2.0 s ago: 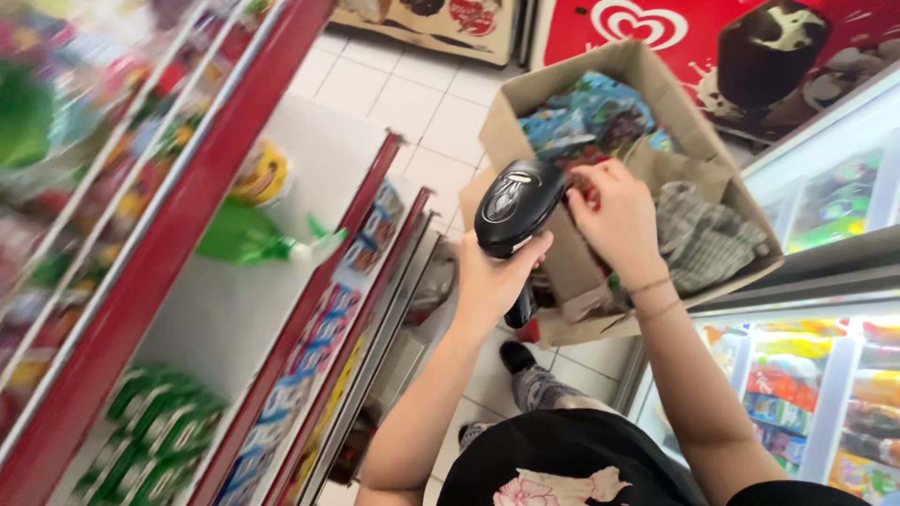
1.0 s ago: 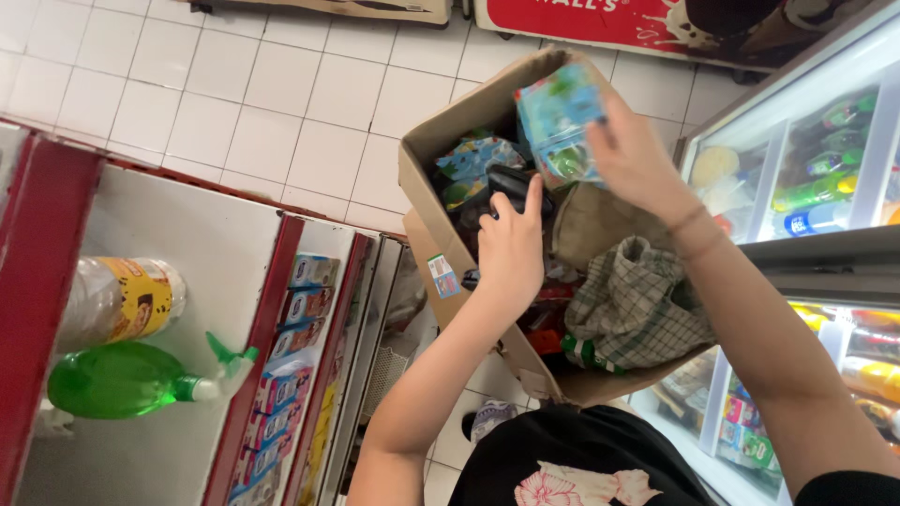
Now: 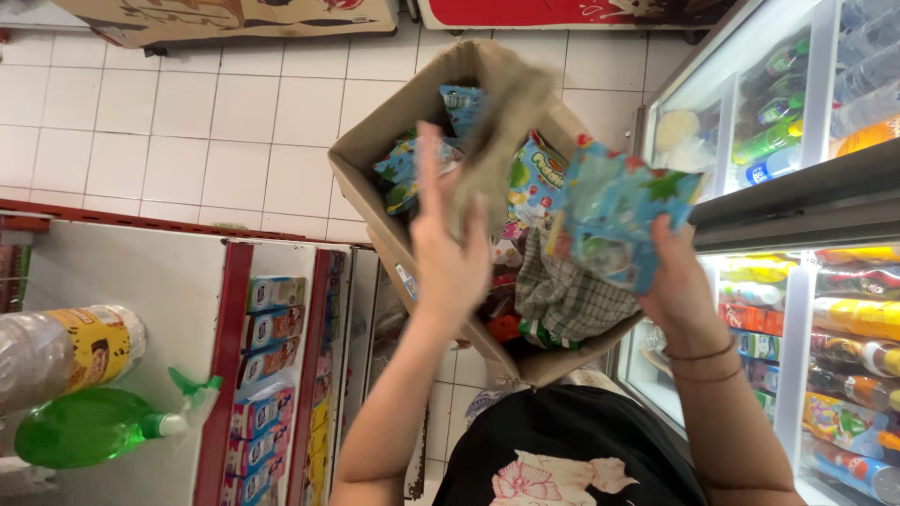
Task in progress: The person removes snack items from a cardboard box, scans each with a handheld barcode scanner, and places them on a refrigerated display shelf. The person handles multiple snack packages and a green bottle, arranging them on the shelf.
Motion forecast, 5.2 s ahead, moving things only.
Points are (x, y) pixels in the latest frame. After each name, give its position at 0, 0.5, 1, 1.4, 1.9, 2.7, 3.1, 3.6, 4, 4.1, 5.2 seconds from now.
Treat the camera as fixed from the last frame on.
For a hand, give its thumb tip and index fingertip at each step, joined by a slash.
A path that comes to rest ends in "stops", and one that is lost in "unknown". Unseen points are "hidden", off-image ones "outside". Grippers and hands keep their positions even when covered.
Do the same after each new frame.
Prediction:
black handheld barcode scanner: (447, 225) (424, 269) stops
blue mini pudding pouch: (623, 214) (569, 283) (636, 188) (522, 252) (569, 278) (714, 240) (716, 258) (643, 240) (576, 223) (590, 232) (557, 263)
tan folded cloth: (495, 141) (575, 215) (461, 257) (495, 203) (518, 264) (482, 195) (469, 203) stops
checkered cloth: (570, 292) (570, 292) (570, 292) (570, 292) (570, 292) (570, 292) (584, 298) (588, 250) (555, 287) (538, 292) (511, 224)
left hand: (474, 208)/(428, 149) (547, 268)/(570, 209) (446, 291)/(435, 255) (498, 278)/(490, 205) (526, 279)/(533, 225) (481, 195)/(535, 166) (533, 342)/(601, 294) (581, 306)/(564, 221) (524, 308)/(533, 278) (542, 313)/(554, 309) (513, 264)/(508, 214)
right hand: (660, 214)/(626, 185) (590, 232)/(554, 206) (681, 186)/(647, 154) (540, 260)/(587, 173) (557, 254)/(546, 217) (780, 235)/(733, 202) (791, 262)/(764, 205) (586, 274)/(583, 223) (650, 225)/(596, 179) (662, 215)/(608, 172) (555, 275)/(543, 228)

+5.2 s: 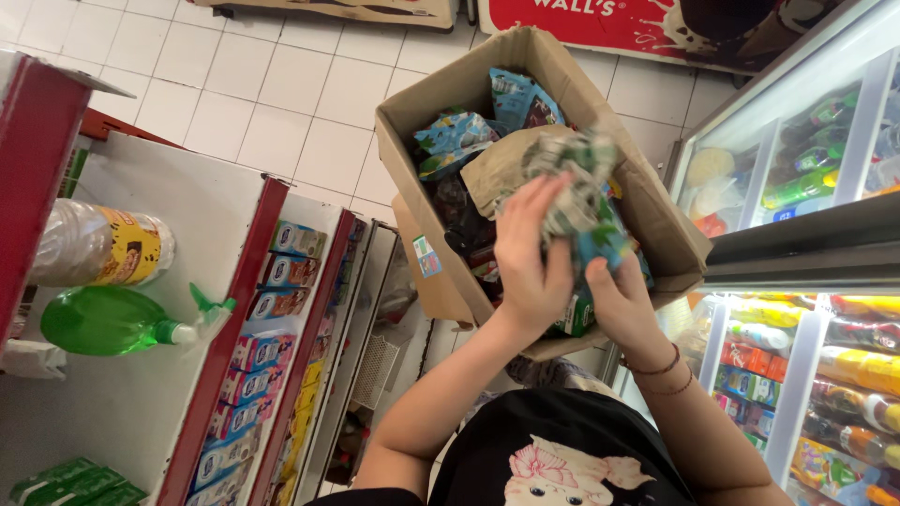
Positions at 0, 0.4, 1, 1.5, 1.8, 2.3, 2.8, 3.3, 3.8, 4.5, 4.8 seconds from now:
black handheld barcode scanner: (461, 218) (461, 218) (461, 218) (478, 202) (487, 194) (499, 183) (419, 264) (381, 441) outside outside outside
blue mini pudding pouch: (602, 236) (664, 180) (599, 224) (622, 174) (672, 150) (665, 163) (571, 190) (478, 225) (417, 282) outside outside
tan folded cloth: (503, 166) (503, 166) (503, 166) (503, 166) (503, 166) (547, 145) (494, 163) stops
checkered cloth: (570, 183) (595, 249) (568, 266) stops
left hand: (557, 233)/(561, 180) (587, 291)/(614, 279) (558, 232)/(543, 182) (543, 207)/(547, 208) (506, 219)/(486, 210) (498, 217)/(476, 161) (495, 362)/(480, 260) (547, 376)/(515, 310) (467, 396)/(446, 365) outside outside
right hand: (593, 253)/(585, 208) (749, 195)/(703, 146) (614, 262)/(612, 203) (638, 221)/(650, 174) (675, 193)/(708, 149) (667, 203)/(700, 160) (577, 227)/(599, 180) (521, 252)/(529, 215) (456, 280)/(462, 253) (307, 440)/(290, 470) (190, 465)/(189, 471)

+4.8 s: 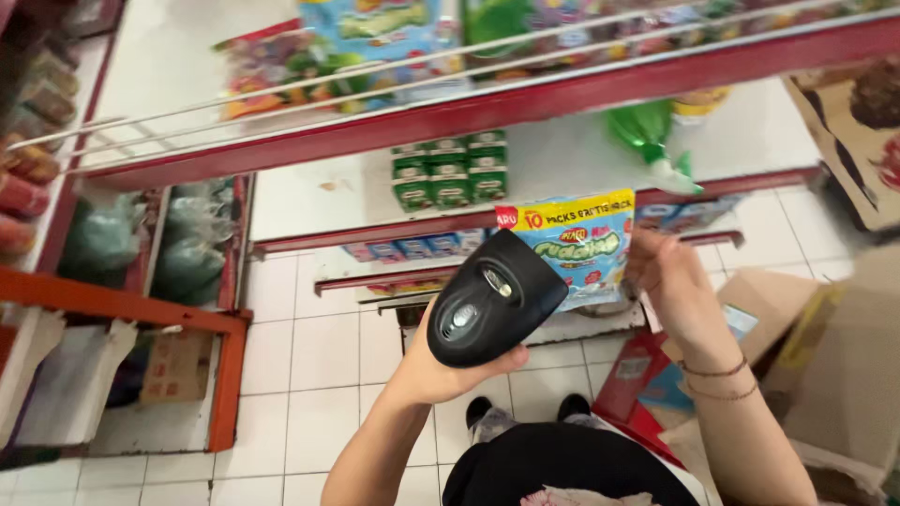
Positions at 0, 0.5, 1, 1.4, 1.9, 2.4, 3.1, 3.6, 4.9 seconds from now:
black handheld barcode scanner: (495, 298) (317, 289) (238, 90) (242, 102) (246, 92) (239, 130) (594, 220) outside outside
blue mini pudding pouch: (574, 250) (397, 192) outside outside (298, 24) outside stops
left hand: (522, 360)/(505, 290) (372, 329)/(350, 254) (326, 174)/(230, 24) (309, 184)/(261, 63) (302, 172)/(297, 144) (308, 193)/(228, 62) (595, 280)/(607, 223) (854, 398)/(890, 345) outside
right hand: (648, 240)/(608, 234) (487, 216)/(483, 184) (471, 9)/outside (426, 24)/outside (411, 48)/outside (417, 62)/outside (695, 235)/(709, 215) outside outside

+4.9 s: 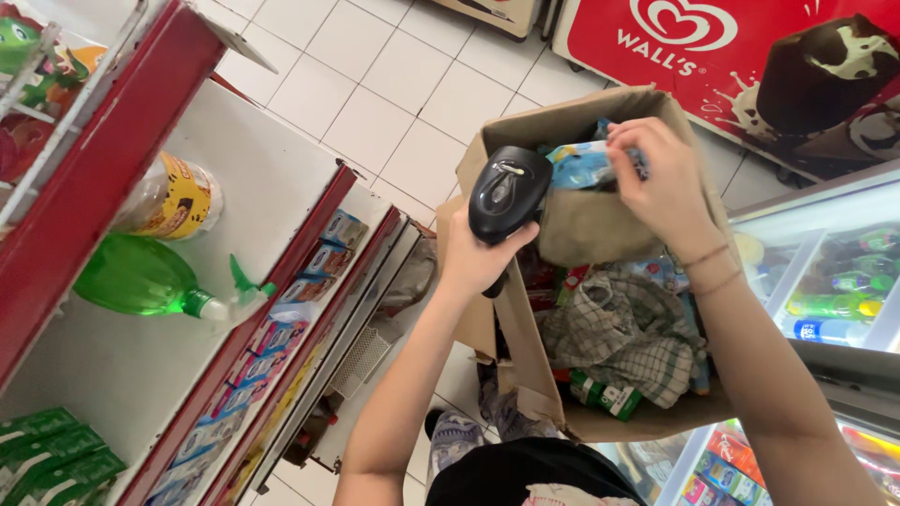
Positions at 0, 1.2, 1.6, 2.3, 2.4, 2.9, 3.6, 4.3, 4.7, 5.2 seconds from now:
black handheld barcode scanner: (508, 195) (406, 343) (290, 402) outside outside outside outside outside outside outside
blue mini pudding pouch: (588, 163) (497, 308) (372, 353) (212, 440) (188, 472) outside outside outside outside outside
left hand: (537, 226)/(524, 194) (437, 403)/(405, 284) (344, 425)/(311, 371) outside outside outside outside outside outside outside
right hand: (614, 148)/(619, 147) (505, 326)/(508, 284) (419, 358)/(408, 315) (280, 432)/(253, 395) (263, 449)/(232, 429) outside outside outside outside outside

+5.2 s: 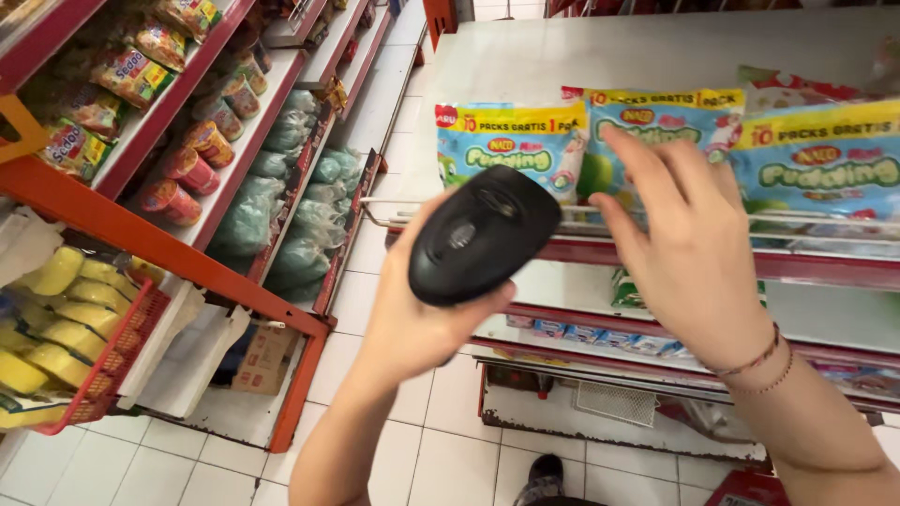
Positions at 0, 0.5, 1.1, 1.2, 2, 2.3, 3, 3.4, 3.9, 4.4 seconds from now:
black handheld barcode scanner: (482, 235) (740, 314) outside outside outside outside outside outside (765, 464) (606, 362)
blue mini pudding pouch: outside outside outside outside outside outside outside outside outside (784, 378)
left hand: (512, 290)/(481, 194) (745, 385)/(750, 323) outside outside outside outside outside outside outside (647, 413)/(640, 330)
right hand: (602, 204)/(612, 134) (831, 336)/(883, 274) outside outside outside outside outside outside outside (822, 418)/(820, 381)

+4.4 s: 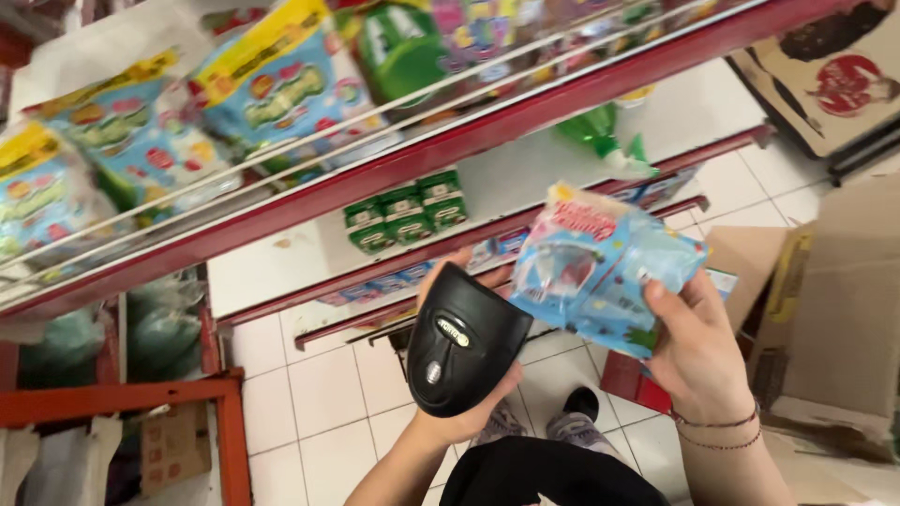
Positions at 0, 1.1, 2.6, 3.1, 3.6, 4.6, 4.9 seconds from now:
black handheld barcode scanner: (465, 340) (466, 346) (259, 328) (134, 197) (134, 207) (154, 243) (335, 246)
blue mini pudding pouch: (607, 270) (559, 237) (292, 177) (220, 99) (214, 102) (221, 119) (221, 119)
left hand: (521, 365)/(480, 292) (474, 388)/(452, 336) (303, 384)/(243, 274) (219, 255)/(142, 177) (209, 265)/(162, 209) (219, 270)/(122, 219) (363, 292)/(316, 229)
right hand: (651, 282)/(641, 246) (583, 265)/(586, 219) (357, 183)/(363, 38) (311, 102)/(305, 52) (315, 117)/(275, 72) (329, 151)/(295, 107) (410, 180)/(385, 131)

